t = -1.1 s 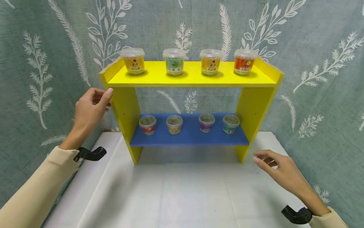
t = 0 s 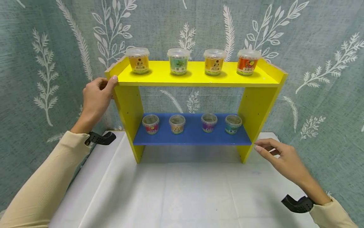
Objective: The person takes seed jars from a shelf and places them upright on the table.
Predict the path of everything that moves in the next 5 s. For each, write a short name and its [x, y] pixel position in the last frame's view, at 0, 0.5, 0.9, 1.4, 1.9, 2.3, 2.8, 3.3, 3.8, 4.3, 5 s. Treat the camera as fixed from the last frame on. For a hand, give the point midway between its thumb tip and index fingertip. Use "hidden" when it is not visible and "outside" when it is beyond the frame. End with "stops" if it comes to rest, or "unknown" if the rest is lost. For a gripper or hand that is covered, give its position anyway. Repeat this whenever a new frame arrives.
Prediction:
right hand: [251, 145] [253, 132] [255, 121] [258, 107] [259, 89] [256, 78] [254, 64] [253, 56] [248, 53] [246, 54] [249, 52]

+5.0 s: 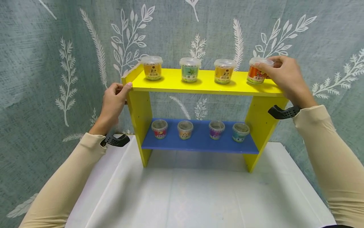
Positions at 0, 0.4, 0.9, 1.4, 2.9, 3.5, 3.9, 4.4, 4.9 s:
red-label seed jar: [259, 71] [266, 73] [268, 79] [274, 85] [274, 123] [267, 139] [262, 144] [255, 152] [255, 159]
right hand: [258, 61] [264, 65] [266, 72] [271, 79] [270, 119] [263, 135] [257, 141] [251, 148] [250, 155]

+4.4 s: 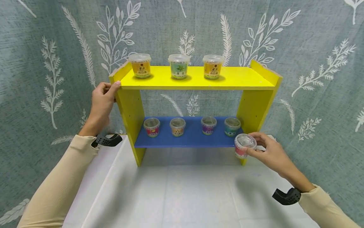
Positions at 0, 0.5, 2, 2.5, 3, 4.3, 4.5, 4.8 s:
red-label seed jar: [245, 146] [245, 152] [241, 162] [239, 169] [238, 173] stops
right hand: [241, 142] [241, 149] [238, 159] [235, 165] [234, 168] [241, 163] [242, 161] [241, 156]

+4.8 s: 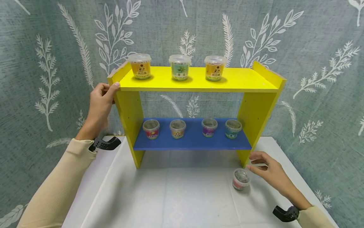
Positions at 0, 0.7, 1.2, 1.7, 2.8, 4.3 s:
right hand: [243, 159] [244, 140] [239, 127] [236, 110] [233, 79] [214, 59]

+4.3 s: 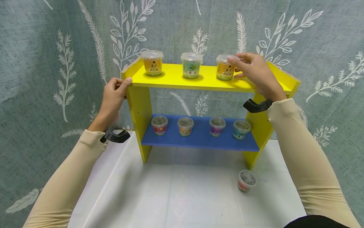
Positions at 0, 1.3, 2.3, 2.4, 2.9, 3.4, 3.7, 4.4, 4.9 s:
orange-label seed jar: [226, 67] [230, 68] [239, 73] [238, 74] [239, 81] [242, 92] [242, 101] [240, 123] [238, 136]
right hand: [226, 58] [226, 59] [235, 66] [235, 67] [236, 73] [240, 84] [240, 93] [237, 116] [236, 131]

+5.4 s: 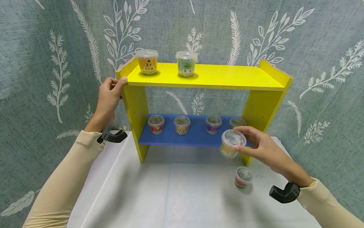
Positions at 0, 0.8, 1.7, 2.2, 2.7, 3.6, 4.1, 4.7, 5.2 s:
orange-label seed jar: [232, 143] [227, 155] [224, 164] [222, 167] [221, 167] [221, 171] [221, 173] stops
right hand: [230, 138] [224, 152] [220, 161] [218, 163] [217, 163] [216, 168] [215, 171] [216, 171] [217, 167]

